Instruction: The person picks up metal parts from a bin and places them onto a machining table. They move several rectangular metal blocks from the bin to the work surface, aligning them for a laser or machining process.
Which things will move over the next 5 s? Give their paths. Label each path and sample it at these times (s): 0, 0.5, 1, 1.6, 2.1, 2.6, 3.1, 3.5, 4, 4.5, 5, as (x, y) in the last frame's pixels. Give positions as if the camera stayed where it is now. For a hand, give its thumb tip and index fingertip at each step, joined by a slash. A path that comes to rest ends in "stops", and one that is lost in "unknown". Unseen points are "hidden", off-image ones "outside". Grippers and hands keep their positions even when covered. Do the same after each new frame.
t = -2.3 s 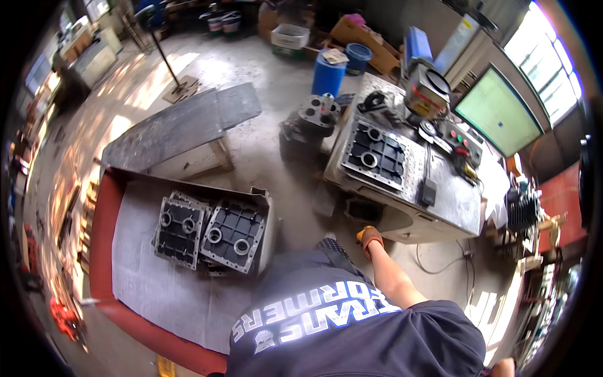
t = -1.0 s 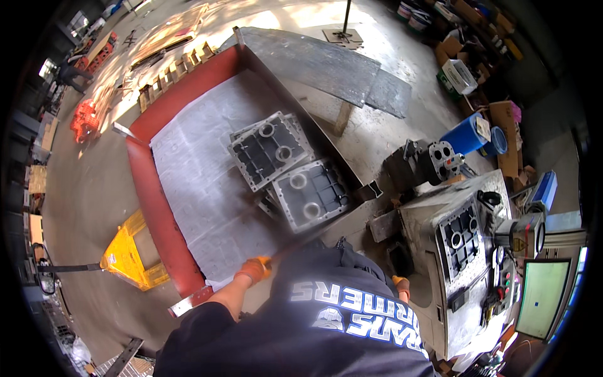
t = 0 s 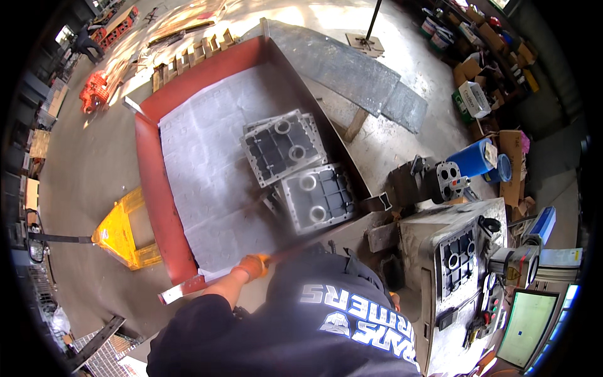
left hand: (266, 266)/(269, 259) (268, 182)/(242, 182) (269, 179)/(255, 179) (285, 123)/(271, 125) (314, 124)/(302, 114) (314, 152)/(308, 133) (285, 154)/(281, 135) (270, 159)/(256, 147) (300, 191)/(293, 183) (347, 219)/(342, 210) (342, 216)/(338, 208)
right hand: (381, 293)/(383, 294) (386, 293)/(386, 295) (393, 303)/(390, 307) (388, 306)/(386, 309) (392, 299)/(391, 301) (381, 314)/(379, 316) (388, 300)/(379, 303) (374, 318)/(374, 320) (377, 305)/(378, 305) (370, 312)/(372, 311) (363, 315)/(365, 317)

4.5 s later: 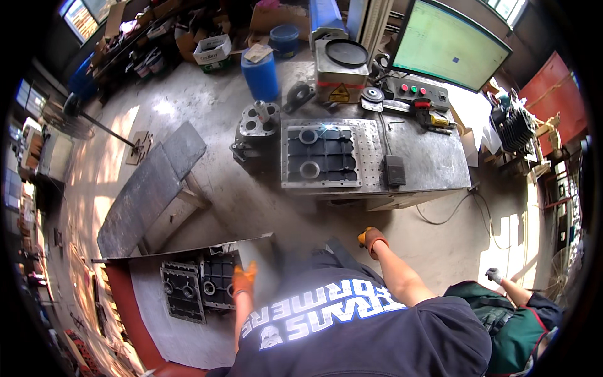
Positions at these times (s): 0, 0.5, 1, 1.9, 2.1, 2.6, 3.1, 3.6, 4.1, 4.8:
left hand: (247, 265)/(242, 263) (245, 267)/(239, 266) (246, 268)/(240, 266) (245, 268)/(240, 266) (245, 268)/(240, 265) (245, 267)/(239, 263) (245, 269)/(239, 266) (254, 255)/(245, 252) (266, 179)/(258, 172) (282, 168)/(278, 160)
right hand: (365, 246)/(366, 243) (368, 250)/(372, 248) (368, 246)/(371, 243) (367, 246)/(371, 243) (367, 246)/(371, 243) (366, 247)/(369, 244) (369, 233)/(368, 234) (369, 123)/(365, 114) (362, 182)/(367, 176) (362, 182)/(370, 176)

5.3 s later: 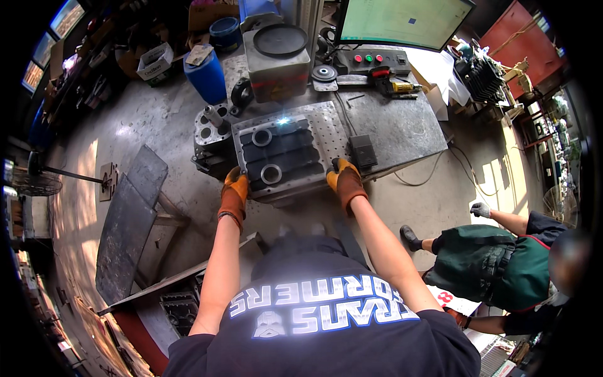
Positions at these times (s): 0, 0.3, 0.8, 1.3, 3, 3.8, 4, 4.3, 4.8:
black ribbed metal cover plate with two round ports: (281, 155) (281, 155) (280, 155) (287, 156) (409, 145) stops
left hand: (244, 175)/(240, 167) (241, 176)/(238, 167) (243, 173)/(241, 166) (252, 162)/(245, 170) (280, 104)/(259, 98) (255, 87)/(252, 86) (257, 72)/(255, 73) (260, 77)/(255, 77) (275, 129)/(267, 121)
right hand: (332, 172)/(338, 163) (329, 172)/(337, 163) (330, 171)/(338, 162) (331, 154)/(337, 154) (430, 206)/(435, 204) (386, 242)/(384, 243) (384, 247)/(382, 247) (385, 245)/(383, 247) (371, 233)/(368, 232)

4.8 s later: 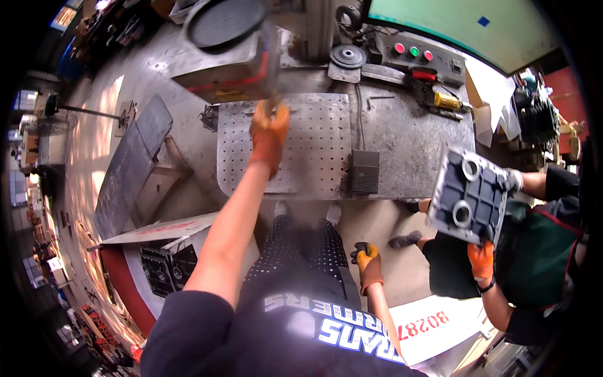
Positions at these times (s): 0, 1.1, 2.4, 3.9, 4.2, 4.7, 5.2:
black ribbed metal cover plate with two round ports: (158, 270) (158, 277) (152, 283) (289, 138) stops
left hand: (280, 107)/(273, 96) (168, 295)/(164, 296) (147, 284)/(148, 273) (232, 143)/(231, 135) (239, 148)/(235, 136) (228, 146)/(229, 138) (231, 149)/(231, 140)
right hand: (360, 249)/(357, 247) (189, 285)/(191, 285) (146, 300)/(150, 289) (336, 128)/(346, 128) (332, 156)/(346, 150) (337, 158)/(346, 147) (337, 157)/(346, 150)

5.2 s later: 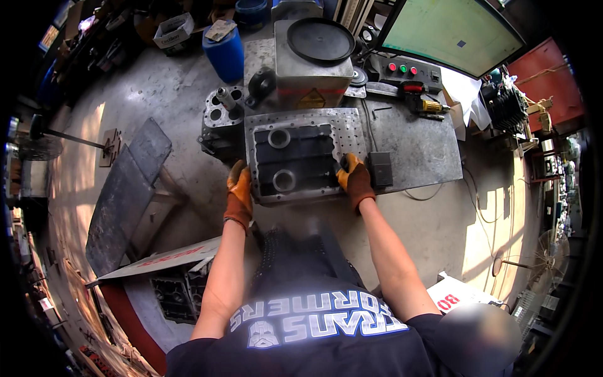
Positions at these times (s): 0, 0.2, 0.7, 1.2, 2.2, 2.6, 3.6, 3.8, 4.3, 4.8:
left hand: (247, 170)/(243, 163) (245, 170)/(242, 163) (245, 170)/(241, 161) (241, 171)/(235, 162) (310, 207)/(313, 192) (398, 203)/(399, 161) (192, 238)/(185, 234) (183, 230)/(181, 227) (187, 232)/(185, 232) (175, 221)/(181, 220)
right hand: (342, 170)/(348, 162) (338, 168)/(347, 158) (340, 168)/(346, 159) (343, 174)/(352, 169) (363, 268)/(369, 271) (357, 296)/(364, 290) (374, 291)/(382, 277) (366, 285)/(374, 269) (365, 318)/(366, 316) (356, 307)/(360, 291)

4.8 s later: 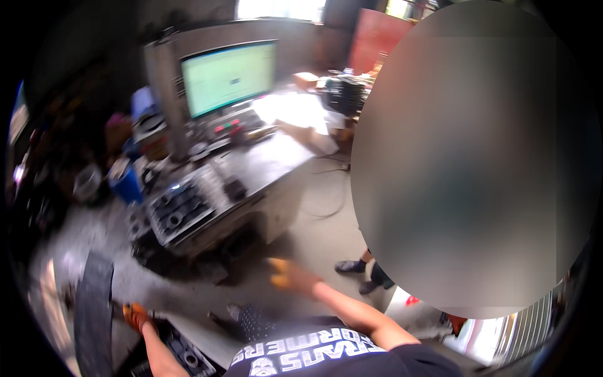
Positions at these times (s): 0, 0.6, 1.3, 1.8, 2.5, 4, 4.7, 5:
left hand: (128, 303)/(133, 303) (131, 296)/(131, 296) (136, 306)/(135, 308) (136, 306)/(135, 307) (135, 307)/(137, 309) stops
right hand: (281, 281)/(273, 266) (267, 257)/(262, 233) (334, 305)/(338, 305) (333, 308)/(339, 314) (335, 311)/(341, 316) (334, 315)/(336, 316) (336, 310)/(343, 317) (334, 309)/(342, 316)

